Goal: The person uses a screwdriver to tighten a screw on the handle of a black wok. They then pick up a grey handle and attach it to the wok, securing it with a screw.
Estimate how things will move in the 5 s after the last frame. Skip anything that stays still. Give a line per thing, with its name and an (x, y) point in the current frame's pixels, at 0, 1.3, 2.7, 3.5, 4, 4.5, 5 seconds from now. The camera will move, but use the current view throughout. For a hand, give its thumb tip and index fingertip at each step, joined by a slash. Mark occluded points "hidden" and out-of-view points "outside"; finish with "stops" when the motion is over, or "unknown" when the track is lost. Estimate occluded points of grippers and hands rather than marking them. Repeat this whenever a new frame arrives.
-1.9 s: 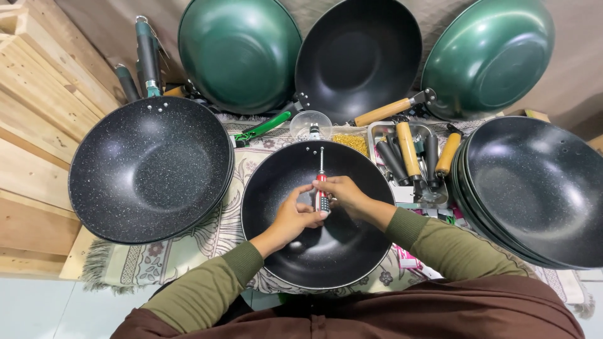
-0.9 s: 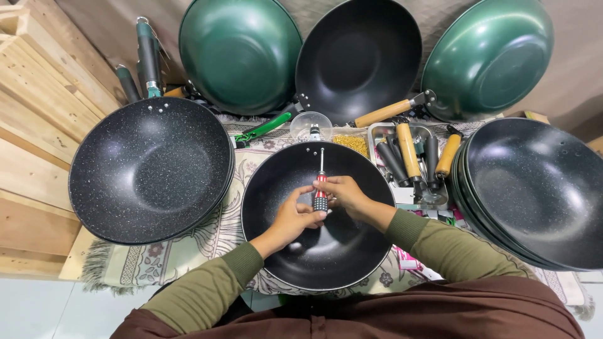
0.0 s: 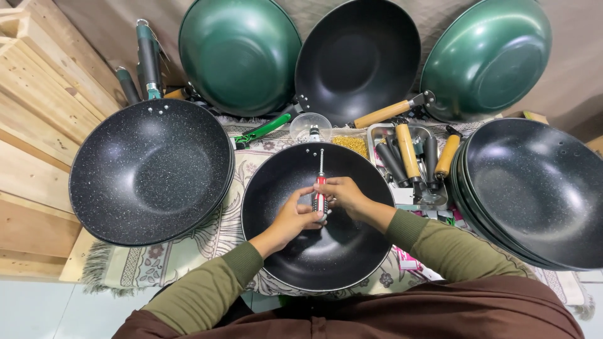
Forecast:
red and white screwdriver: (321, 184) (388, 153) hidden (390, 171) stops
black speckled wok: (318, 217) (315, 215) (304, 238) (296, 229) stops
grey handle grip: (391, 164) (391, 164) (391, 164) (391, 164) (390, 143) (394, 144) (384, 133)
wooden pan handle: (408, 152) (408, 152) (408, 152) (409, 144) (407, 136) (411, 133) hidden
left hand: (322, 214)/(313, 189) (382, 167)/(372, 162) (352, 183)/(350, 162) (374, 155)/(380, 146) (385, 153)/(387, 135) (392, 138)/(396, 124) (375, 138)/(376, 110)
right hand: (313, 186)/(315, 188) (381, 163)/(389, 157) (368, 164)/(368, 166) (404, 143)/(401, 137) (395, 163)/(399, 158) (388, 160)/(405, 152) (381, 145)/(393, 136)

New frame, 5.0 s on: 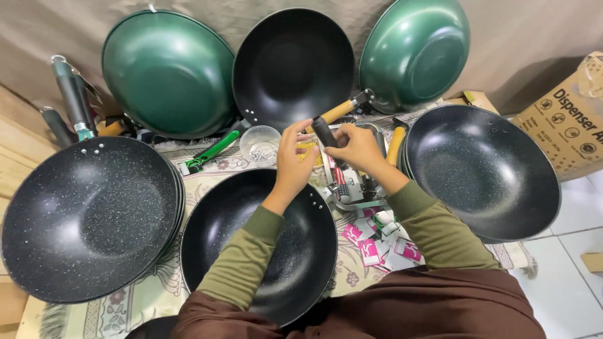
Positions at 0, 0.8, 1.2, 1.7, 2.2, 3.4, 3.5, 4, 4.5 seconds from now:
grey handle grip: (328, 139) (321, 145) (325, 138) (362, 114) (362, 119) (334, 149) (335, 149) (332, 146) (324, 149)
left hand: (316, 149)/(311, 122) (315, 160)/(308, 152) (323, 166)/(311, 149) (334, 206)/(324, 183) (317, 194)/(305, 174) (310, 176)/(304, 171) stops
right hand: (326, 152)/(336, 141) (315, 143)/(319, 138) (319, 137)/(321, 133) (355, 111)/(366, 112) (353, 115)/(366, 115) (328, 142)/(353, 132) (329, 142)/(349, 131) (326, 140)/(352, 125) (314, 145)/(339, 125)

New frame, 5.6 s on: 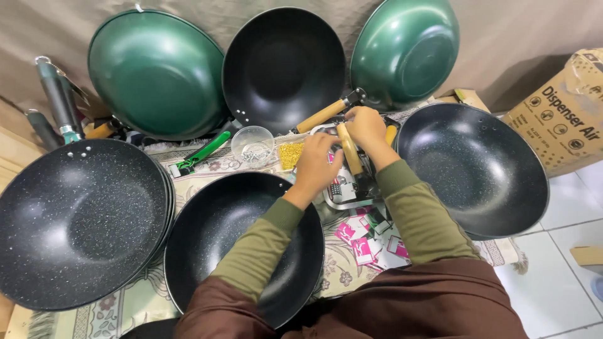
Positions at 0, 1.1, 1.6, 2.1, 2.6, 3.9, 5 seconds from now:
black speckled wok: (245, 252) (245, 252) (245, 252) (245, 252) (245, 252) (237, 284) (235, 288)
grey handle grip: hidden (311, 149) (318, 141) (308, 156) (308, 156) (295, 169) (291, 166)
handle end cap with ring and long screw: hidden hidden (345, 101) (308, 140) (306, 134) (353, 103) (304, 135)
wooden pan handle: (350, 150) (337, 145) (339, 155) stops
left hand: (341, 152)/(340, 143) (361, 183)/(351, 163) (330, 147)/(317, 131) (308, 144)/(313, 154) (301, 153)/(302, 153) (298, 185)/(282, 184) (298, 179)/(282, 185)
right hand: (349, 122)/(346, 117) (346, 134)/(354, 129) (335, 103)/(346, 98) (305, 130)/(310, 112) (303, 135)/(309, 111) (354, 97)/(374, 85) (296, 135)/(304, 120)

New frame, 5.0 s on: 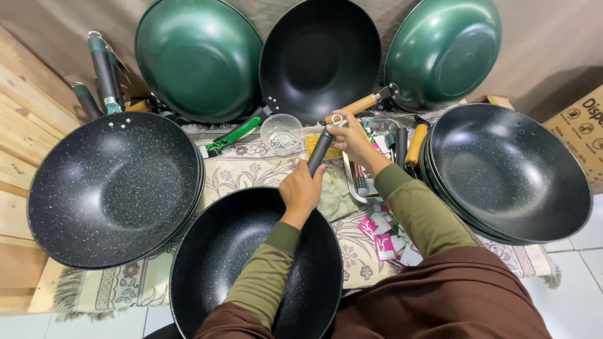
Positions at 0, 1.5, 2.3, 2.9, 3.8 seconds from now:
right hand: (325, 126)/(334, 111) (335, 112)/(332, 113) (330, 116)/(332, 108) (336, 114)/(331, 112) (355, 115)/(340, 109)

